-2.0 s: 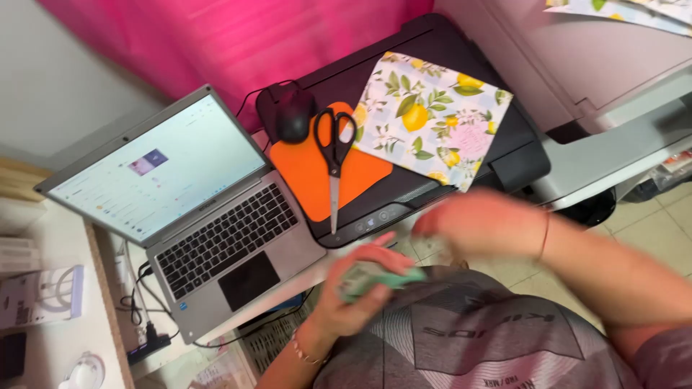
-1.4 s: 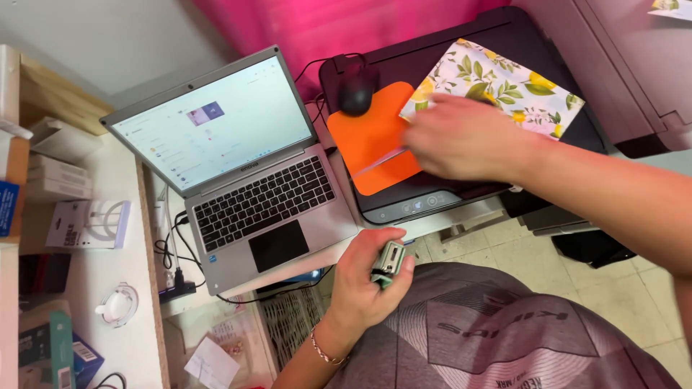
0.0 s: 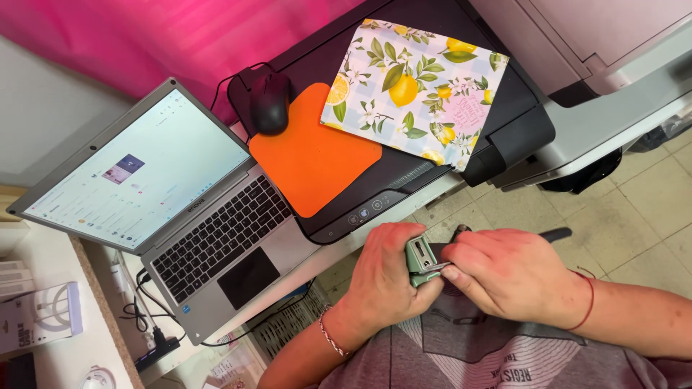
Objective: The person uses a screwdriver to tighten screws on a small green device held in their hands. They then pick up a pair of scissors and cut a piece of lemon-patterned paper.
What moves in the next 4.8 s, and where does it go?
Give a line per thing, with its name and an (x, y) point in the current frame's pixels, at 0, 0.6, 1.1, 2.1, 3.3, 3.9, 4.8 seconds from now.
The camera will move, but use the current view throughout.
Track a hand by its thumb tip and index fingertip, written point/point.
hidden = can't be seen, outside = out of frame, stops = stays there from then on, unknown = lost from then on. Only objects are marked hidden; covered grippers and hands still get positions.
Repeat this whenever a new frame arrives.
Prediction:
mint green stapler: (422, 260) (423, 269) (429, 273) (439, 271) (439, 274) (439, 273) (454, 285)
black-handled scissors: (446, 265) (460, 274) (461, 276) (470, 281) (477, 281) (473, 279) (483, 298)
left hand: (442, 270)/(419, 230) (444, 273)/(425, 241) (450, 277)/(433, 243) (465, 285)/(441, 238) (454, 286)/(439, 244) (461, 284)/(438, 244) (471, 298)/(453, 255)
right hand: (448, 274)/(453, 261) (463, 281)/(460, 266) (465, 282)/(463, 273) (469, 290)/(471, 281) (476, 290)/(475, 273) (472, 290)/(472, 279) (483, 300)/(481, 295)

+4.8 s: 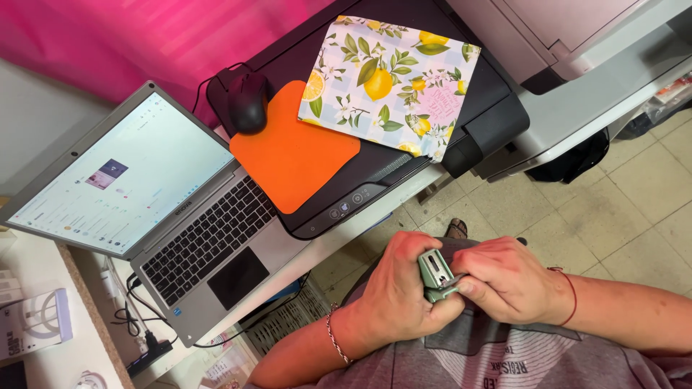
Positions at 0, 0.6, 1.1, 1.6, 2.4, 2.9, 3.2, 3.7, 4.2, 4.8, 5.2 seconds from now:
mint green stapler: (436, 274) (446, 293) (415, 281) (440, 270) (442, 284) (397, 240) (390, 234) (398, 237) (405, 246) (414, 252) (412, 252)
black-handled scissors: (458, 284) (468, 301) (524, 245) (501, 222) (509, 227) (527, 204) (481, 250) (467, 250) (472, 255) (470, 262) (468, 283)
left hand: (453, 287)/(433, 245) (467, 303)/(448, 263) (433, 287)/(420, 251) (451, 300)/(450, 249) (446, 314)/(455, 272) (418, 254)/(407, 218) (407, 240)/(390, 214) (414, 243)/(396, 216) (421, 256)/(408, 224) (428, 273)/(417, 230) (437, 287)/(420, 234)
right hand: (464, 287)/(463, 283) (475, 305)/(476, 304) (534, 242)/(516, 238) (533, 176)/(489, 153) (503, 246)/(472, 229) (531, 222)/(497, 184) (483, 268)/(474, 268) (474, 267)/(449, 241) (481, 269)/(453, 244) (478, 269)/(460, 281) (480, 285)/(453, 304)

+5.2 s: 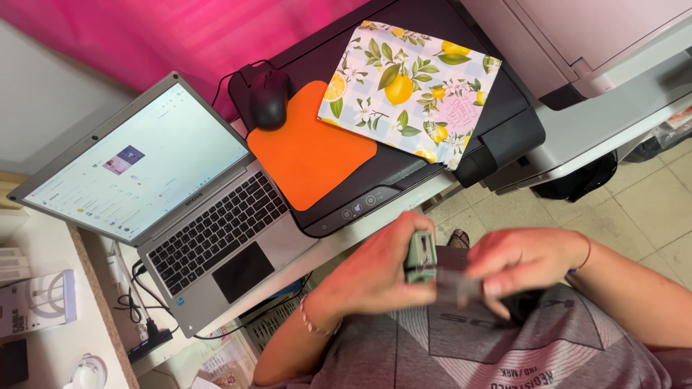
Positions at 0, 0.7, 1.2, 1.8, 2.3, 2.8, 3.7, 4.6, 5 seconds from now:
mint green stapler: (421, 257) (383, 253) (355, 241) (386, 254) (518, 222) (605, 254) (691, 344) (588, 341) (378, 285)
black-handled scissors: (476, 291) (346, 161) (335, 164) stops
left hand: (444, 294)/(430, 240) (396, 263)/(373, 232) (367, 236)/(344, 231) (413, 281)/(384, 230) (513, 281)/(490, 199) (531, 267)/(524, 219) outside outside/(639, 316) (416, 295)/(398, 251)
right hand: (489, 293)/(459, 311) (352, 174)/(346, 149) (350, 226)/(356, 218) (405, 262)/(414, 246) (469, 261)/(472, 197) (586, 284)/(548, 255) (657, 360)/(610, 327) (565, 361)/(530, 291) (427, 309)/(407, 257)

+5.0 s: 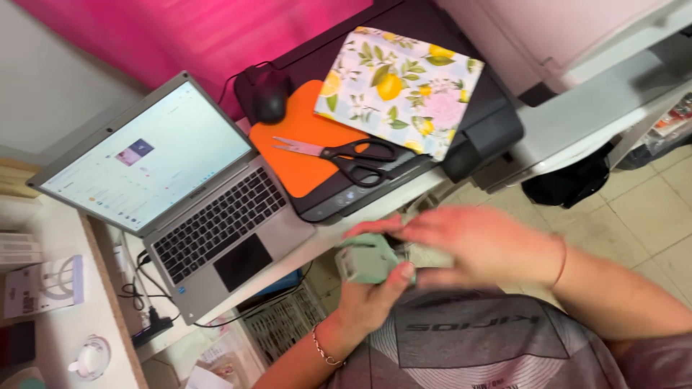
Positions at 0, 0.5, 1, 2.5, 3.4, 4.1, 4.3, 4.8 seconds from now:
mint green stapler: (371, 257) (360, 273) (364, 260) (384, 255) (393, 253) (400, 256) (396, 247) (398, 249)
black-handled scissors: (332, 153) (335, 155) (468, 274) (495, 279) (482, 267) (514, 272) (510, 267) (477, 275)
left hand: (405, 265)/(390, 227) (384, 269)/(357, 243) (363, 239)/(352, 231) (386, 236)/(374, 225) (400, 237)/(381, 225) (386, 234)/(392, 227) (384, 228)/(388, 224) (428, 244)/(397, 224)
right hand: (418, 287)/(400, 240) (347, 170)/(338, 150) (494, 295)/(467, 260) (515, 298)/(493, 260) (501, 284)/(477, 252) (557, 295)/(519, 255) (557, 291)/(518, 250) (490, 286)/(468, 264)

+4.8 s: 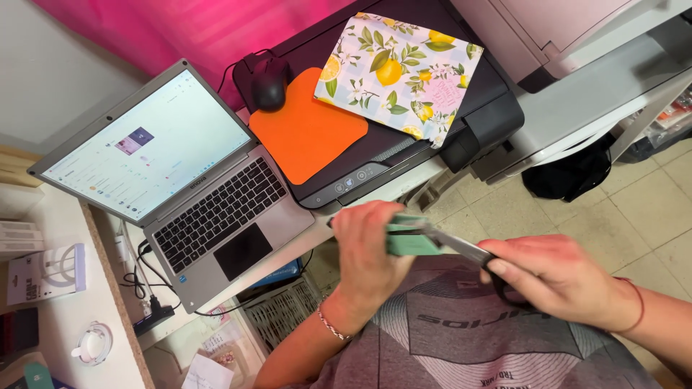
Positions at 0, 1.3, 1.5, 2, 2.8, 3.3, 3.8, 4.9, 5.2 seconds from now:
mint green stapler: (404, 234) (410, 244) (412, 251) (436, 264) (423, 257) (386, 250) (381, 232) (421, 244) (423, 250)
black-handled scissors: (484, 258) (528, 271) (521, 237) (541, 253) (534, 286) (327, 138) (320, 142) stops
left hand: (435, 230)/(403, 209) (417, 246)/(410, 216) (434, 255)/(415, 222) (455, 261)/(442, 237) (436, 249)/(425, 226) (398, 248)/(382, 223) (384, 219)/(367, 206) (441, 263)/(407, 222) (445, 280)/(417, 231)
right hand: (497, 270)/(475, 249) (543, 279)/(507, 259) (535, 251)/(518, 224) (561, 251)/(520, 243) (581, 279)/(527, 265) (326, 146)/(327, 131) (392, 258)/(386, 219) (427, 249)/(432, 228) (437, 260)/(446, 255)

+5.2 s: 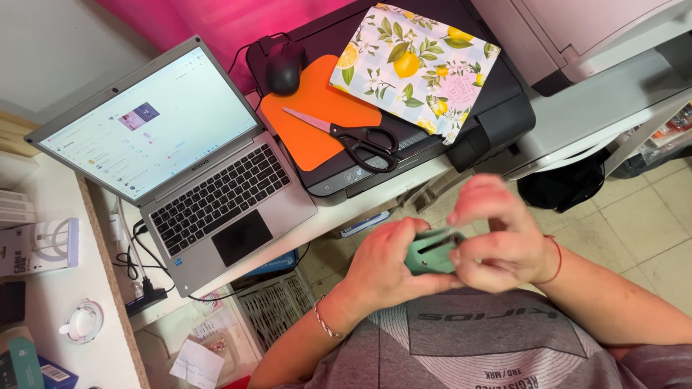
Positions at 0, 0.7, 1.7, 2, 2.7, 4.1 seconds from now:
mint green stapler: (432, 251) (432, 233) (466, 266) (471, 278) (350, 253) (380, 233)
black-handled scissors: (339, 132) (339, 132) (339, 132) (339, 132) (339, 132) (435, 253)
left hand: (453, 283)/(426, 232) (414, 237)/(415, 207) (471, 283)/(461, 257) (465, 295)/(456, 272) (378, 263)/(371, 240) (389, 240)/(379, 212)
right hand: (448, 262)/(457, 257) (436, 265)/(423, 245) (455, 277)/(441, 251) (453, 278)/(439, 251) (388, 193)/(389, 185) (443, 265)/(429, 248)

